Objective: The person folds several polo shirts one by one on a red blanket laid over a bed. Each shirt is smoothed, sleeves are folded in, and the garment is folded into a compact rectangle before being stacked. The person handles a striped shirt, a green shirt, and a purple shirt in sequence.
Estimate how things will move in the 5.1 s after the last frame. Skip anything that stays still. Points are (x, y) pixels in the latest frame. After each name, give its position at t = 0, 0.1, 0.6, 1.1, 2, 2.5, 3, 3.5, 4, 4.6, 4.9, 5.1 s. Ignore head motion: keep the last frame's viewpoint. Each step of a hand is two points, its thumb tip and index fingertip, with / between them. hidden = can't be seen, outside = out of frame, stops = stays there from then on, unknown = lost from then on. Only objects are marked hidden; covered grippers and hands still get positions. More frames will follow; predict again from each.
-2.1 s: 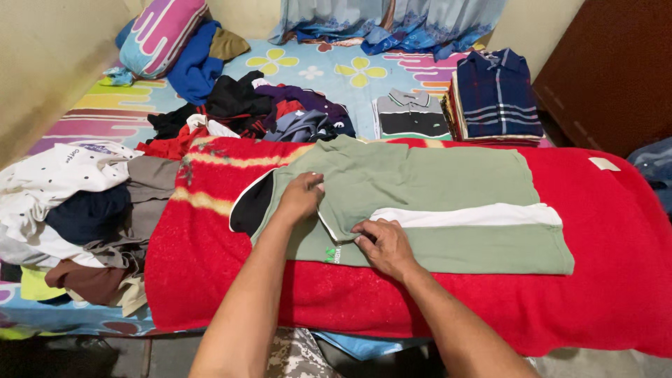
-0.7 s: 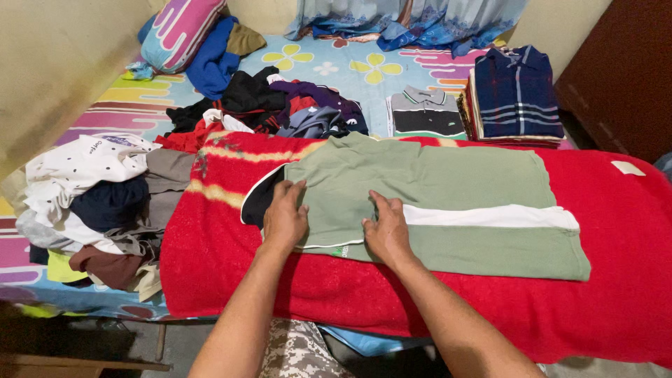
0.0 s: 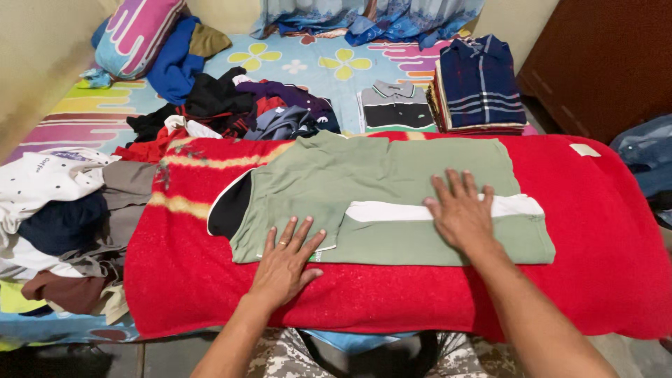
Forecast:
green polo shirt with black collar: (383, 200) (385, 198) (384, 198) (411, 222) (412, 225) (410, 226) (405, 226) (414, 222) (418, 218) stops
left hand: (318, 273)/(322, 229) (313, 262)/(322, 230) (311, 244)/(327, 216) (338, 278)/(353, 251) (292, 191)/(277, 183) (246, 255)/(241, 249) (246, 267)/(241, 261) (260, 277)/(252, 266) (255, 257)/(262, 257) (268, 264)/(262, 241) (278, 251)/(274, 237) (236, 246)/(253, 250)
right hand: (429, 201)/(437, 176) (476, 196)/(488, 174) (513, 199)/(520, 172) (551, 245)/(550, 214) (464, 208)/(478, 181) (466, 203)/(485, 177) (310, 261)/(308, 254) (281, 233)/(274, 233) (299, 225)/(290, 221) (312, 216)/(305, 215) (305, 213)/(297, 205) (287, 234)/(280, 223)

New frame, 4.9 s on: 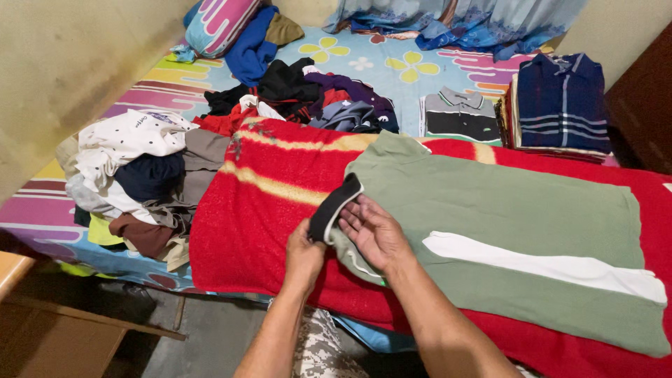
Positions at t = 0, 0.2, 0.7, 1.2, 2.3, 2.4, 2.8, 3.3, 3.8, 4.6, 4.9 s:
green polo shirt with black collar: (478, 231) (479, 231) (473, 232) (476, 236) (463, 249) (462, 248) (473, 237) (463, 257) (466, 260) (470, 260) (465, 263)
left hand: (330, 237)/(328, 223) (292, 225)/(307, 232) (307, 195)/(302, 205) (388, 213)/(388, 194) (382, 159)/(372, 155) (385, 155)/(377, 151) (384, 133)/(377, 138) (355, 196)/(359, 195) (351, 203)/(353, 199) (337, 234)/(349, 235) (332, 186)/(329, 178)
right hand: (363, 206)/(356, 197) (341, 223)/(336, 211) (330, 239)/(325, 227) (399, 218)/(401, 202) (597, 213)/(602, 191) (598, 213)/(606, 198) (633, 214)/(643, 205) (641, 263)/(636, 249) (644, 265)/(656, 254) (400, 236)/(405, 206) (409, 254)/(401, 251)

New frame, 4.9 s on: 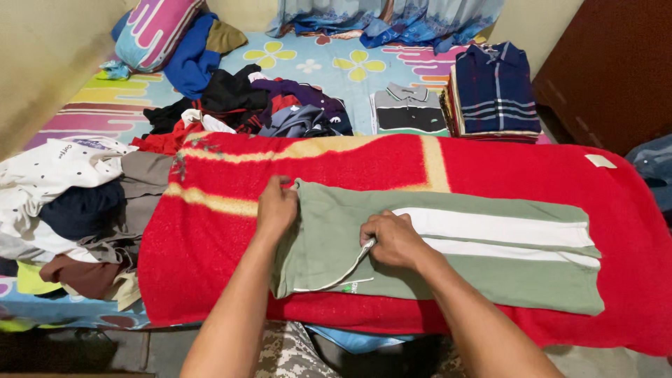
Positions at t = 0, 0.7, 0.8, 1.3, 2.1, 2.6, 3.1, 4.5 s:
left hand: (292, 188)/(288, 181) (305, 184)/(303, 178) (307, 183)/(305, 177) (317, 183)/(317, 169) (345, 189)/(336, 186) (440, 217)/(443, 194) unknown
right hand: (375, 247)/(367, 245) (397, 193)/(401, 183) (391, 196)/(398, 193) (400, 183)/(398, 171) (417, 218)/(417, 200) (539, 202)/(530, 185) (561, 196)/(569, 202) (385, 255)/(369, 243)

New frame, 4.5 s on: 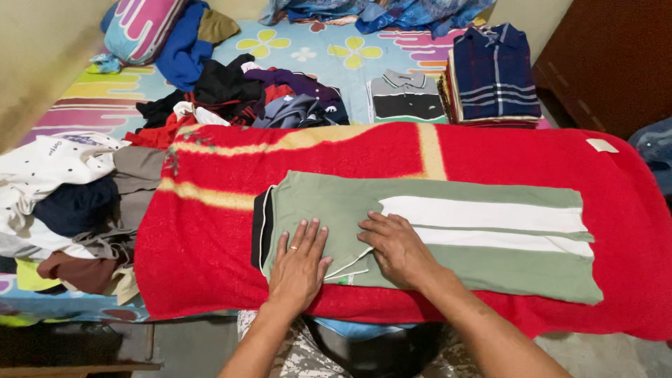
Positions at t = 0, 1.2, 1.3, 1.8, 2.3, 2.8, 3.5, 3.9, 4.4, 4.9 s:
left hand: (330, 258)/(324, 226) (306, 196)/(300, 184) (301, 193)/(306, 189) (298, 200)/(312, 173) (304, 197)/(308, 185) (310, 200)/(313, 174) (343, 225)/(333, 199) (324, 224)/(302, 199) (366, 239)/(349, 211) (435, 229)/(428, 198)
right hand: (377, 248)/(361, 236) (366, 207)/(361, 185) (367, 205)/(364, 180) (365, 206)/(359, 186) (366, 206)/(362, 184) (366, 207)/(364, 182) (349, 229)/(360, 197) (384, 234)/(398, 201) (547, 228)/(569, 207) (562, 231)/(560, 207)

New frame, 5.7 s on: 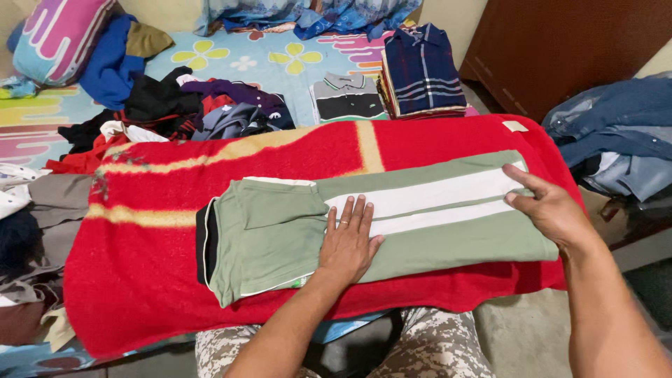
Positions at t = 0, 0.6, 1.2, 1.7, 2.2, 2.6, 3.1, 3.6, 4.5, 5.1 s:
green polo shirt with black collar: (376, 223) (377, 222) (355, 221) (285, 236) (290, 231) (282, 235) (282, 237) (282, 242) (272, 231) (262, 237)
left hand: (381, 237)/(368, 204) (366, 206)/(360, 181) (372, 260)/(367, 233) (214, 174)/(257, 169) (239, 212)/(227, 195) (222, 224)/(203, 199) (267, 227)/(252, 202) (251, 238)/(225, 222) (257, 232)/(241, 227) (237, 234)/(260, 225)
right hand: (506, 198)/(504, 170) (497, 181)/(497, 142) (418, 166)/(412, 120) (229, 193)/(221, 151) (307, 234)/(306, 209) (302, 239)/(309, 205) (291, 224)/(303, 191) (295, 225)/(311, 193) (291, 239)/(287, 219) (320, 236)/(320, 238)

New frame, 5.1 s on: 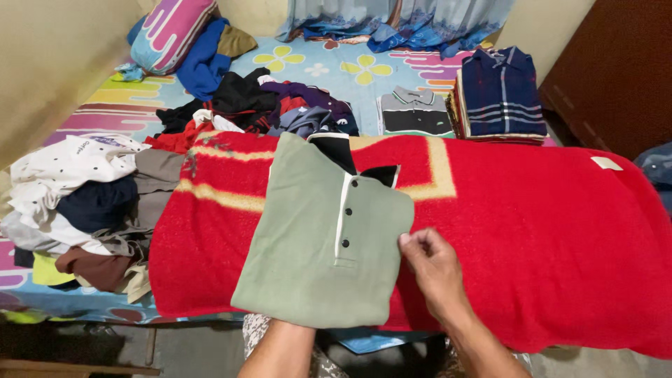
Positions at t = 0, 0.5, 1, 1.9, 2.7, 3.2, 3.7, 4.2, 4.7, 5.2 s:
green polo shirt with black collar: (326, 233) (393, 209) (398, 248) (401, 249) (424, 192) (435, 133) (425, 116) (418, 110) (414, 123) (416, 126)
left hand: (304, 226)/(324, 221) (343, 172)/(371, 165) (361, 200)/(359, 199) (366, 269)/(346, 227) (392, 182)/(379, 143) (408, 121)/(397, 96) (407, 106)/(397, 93) (406, 116)/(395, 100) (390, 145)/(393, 124) (387, 147)/(392, 132)
right hand: (392, 240)/(389, 242) (437, 224)/(435, 186) (446, 209)/(439, 212) (443, 276)/(448, 231) (467, 201)/(468, 146) (468, 131)/(467, 99) (451, 109)/(448, 90) (442, 114)/(448, 99) (446, 138)/(440, 119) (441, 143)/(439, 125)

